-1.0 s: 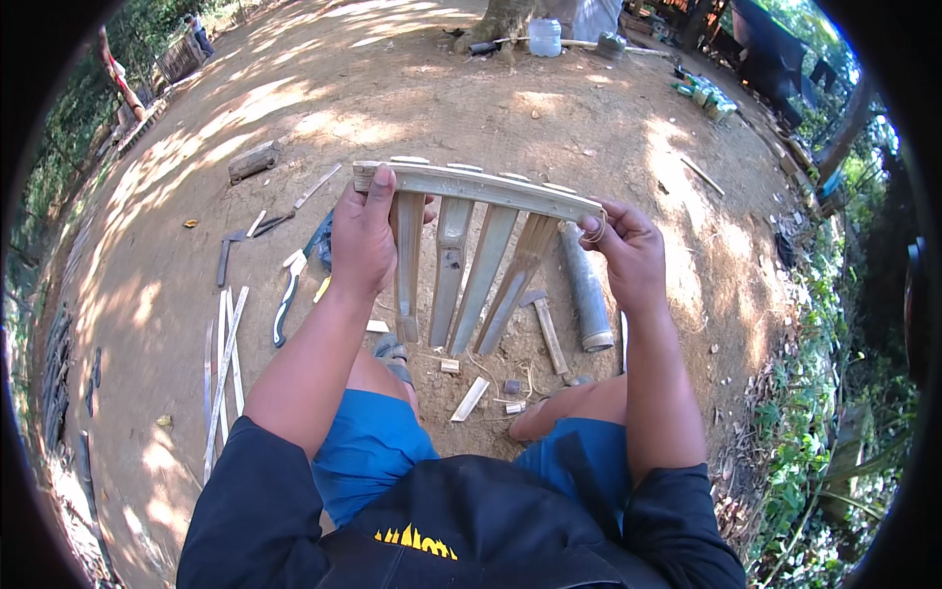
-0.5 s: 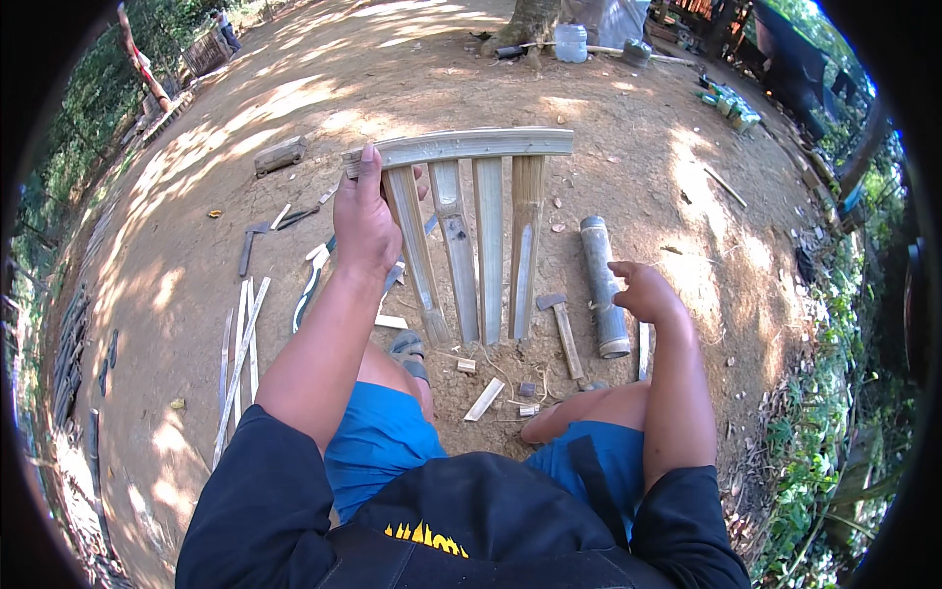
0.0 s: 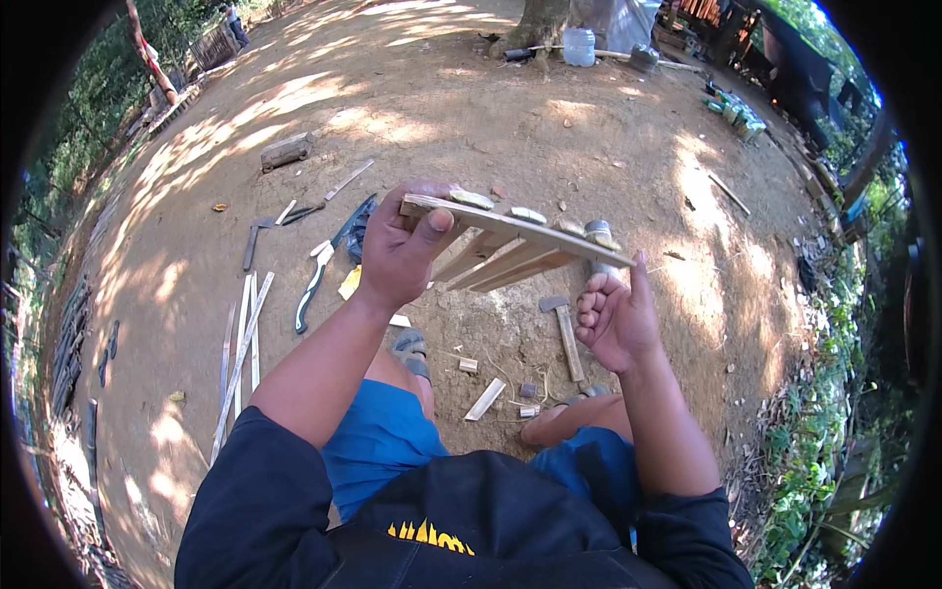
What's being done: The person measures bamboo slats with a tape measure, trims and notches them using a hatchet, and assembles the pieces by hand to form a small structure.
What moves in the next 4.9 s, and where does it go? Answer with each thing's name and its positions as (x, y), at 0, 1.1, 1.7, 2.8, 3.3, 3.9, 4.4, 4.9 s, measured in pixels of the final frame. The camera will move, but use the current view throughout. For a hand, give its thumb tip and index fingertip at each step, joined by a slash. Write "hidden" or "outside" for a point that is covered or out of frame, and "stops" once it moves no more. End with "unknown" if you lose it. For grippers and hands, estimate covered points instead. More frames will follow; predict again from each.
bamboo panel of four slats on a crosspiece: (503, 250) (526, 304) (550, 174) (596, 246) (535, 238) (477, 302) stops
left hand: (438, 217)/(443, 198) (422, 313)/(465, 316) (472, 248)/(486, 253) (498, 331)/(491, 333) (486, 219)/(490, 226) (450, 271)/(454, 281) (444, 292)/(439, 290) (399, 382)/(400, 378)
right hand: (633, 260)/(585, 287) (573, 399)/(597, 371) (651, 258)/(661, 235) (640, 263)/(621, 237) (574, 240)/(558, 223) (503, 287)/(506, 286) (506, 295)/(519, 284) (512, 446)/(513, 445)

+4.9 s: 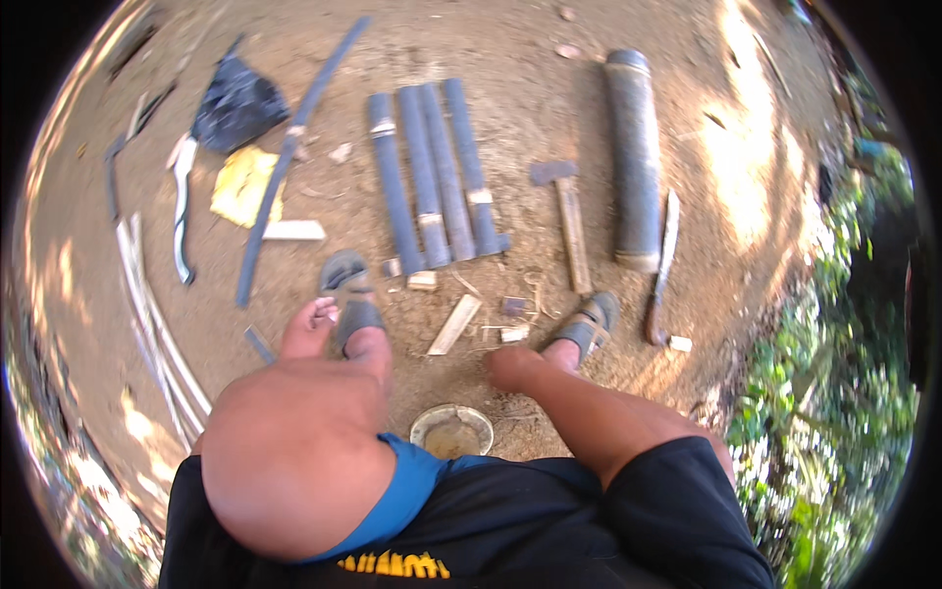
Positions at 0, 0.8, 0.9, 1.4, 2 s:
short dark bamboo slat: (261, 346) (277, 348) (277, 349) (302, 278) (417, 120)
left hand: (335, 316)/(336, 302) (310, 363)/(288, 363) (313, 366)/(293, 366) (323, 314)/(303, 299) (403, 158)/(411, 138)
right hand: (494, 374)/(495, 366) (560, 370)/(567, 352) (555, 376)/(562, 358) (526, 289)/(536, 269) (485, 149)/(477, 114)

